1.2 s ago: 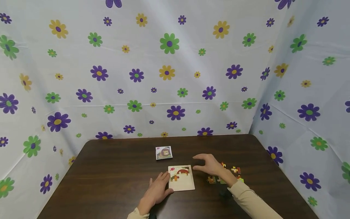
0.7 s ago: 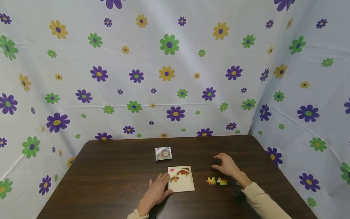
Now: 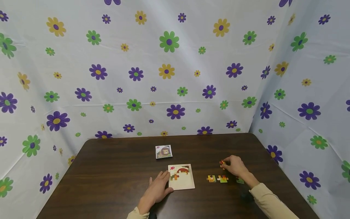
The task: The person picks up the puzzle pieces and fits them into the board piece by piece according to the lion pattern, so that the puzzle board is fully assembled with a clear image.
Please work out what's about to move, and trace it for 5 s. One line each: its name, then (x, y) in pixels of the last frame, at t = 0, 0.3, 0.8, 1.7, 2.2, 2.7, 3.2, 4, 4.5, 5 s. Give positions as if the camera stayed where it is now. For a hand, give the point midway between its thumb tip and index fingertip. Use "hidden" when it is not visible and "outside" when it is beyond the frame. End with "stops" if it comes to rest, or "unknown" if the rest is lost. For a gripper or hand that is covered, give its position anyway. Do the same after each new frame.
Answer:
orange-red lion mane puzzle piece: (223, 164) (223, 164) (224, 164) (222, 161) (207, 159) (192, 164) (182, 175) stops
right hand: (224, 166) (223, 166) (224, 167) (222, 161) (208, 158) (191, 164) (182, 174) (181, 174) (181, 175) (179, 172)

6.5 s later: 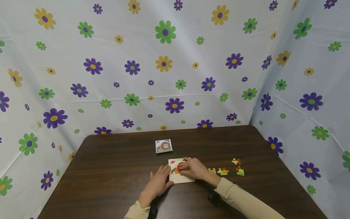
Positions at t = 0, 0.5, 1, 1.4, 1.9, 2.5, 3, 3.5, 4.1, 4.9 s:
yellow and brown lion face puzzle piece: (236, 161) (236, 161) (236, 161) (236, 161) (237, 162) (237, 162) (236, 162) (235, 160) (217, 154) (193, 165)
right hand: (179, 173) (179, 172) (197, 156) (218, 157) (232, 158) (237, 161) (238, 162) (237, 162) (220, 153) (195, 164)

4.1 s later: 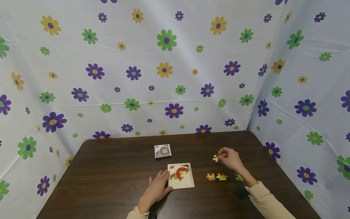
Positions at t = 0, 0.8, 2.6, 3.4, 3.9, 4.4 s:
yellow and brown lion face puzzle piece: (217, 158) (193, 169) (187, 174) stops
right hand: (219, 158) (194, 168) (185, 176) stops

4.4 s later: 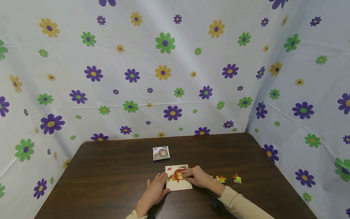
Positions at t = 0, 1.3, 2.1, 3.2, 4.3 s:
orange and green corner puzzle piece: (212, 177) (212, 177) (208, 176) (186, 171) (173, 180)
right hand: (182, 179) (203, 173) (211, 178) (184, 174) (173, 182)

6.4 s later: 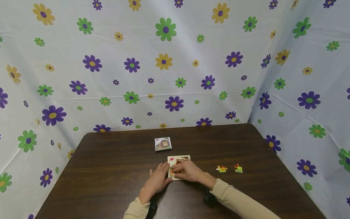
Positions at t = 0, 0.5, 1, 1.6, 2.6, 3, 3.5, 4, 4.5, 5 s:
right hand: (172, 176) (172, 176) (173, 177) (173, 176) (172, 177) (172, 177) (173, 178) (178, 170) (193, 158) (211, 158)

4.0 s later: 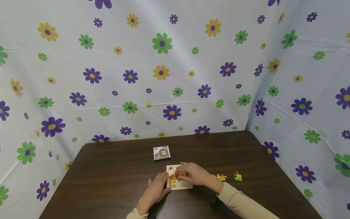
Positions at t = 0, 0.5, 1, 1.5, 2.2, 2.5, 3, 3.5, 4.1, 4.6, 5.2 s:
green, yellow and red edge puzzle piece: (221, 177) (221, 177) (221, 177) (221, 177) (221, 176) (221, 174) (214, 170) (201, 167) (186, 173) (181, 180) (180, 181)
right hand: (177, 178) (191, 165) (210, 165) (219, 173) (223, 178) (222, 176) (217, 171) (203, 169) (187, 174) (182, 181) (180, 181)

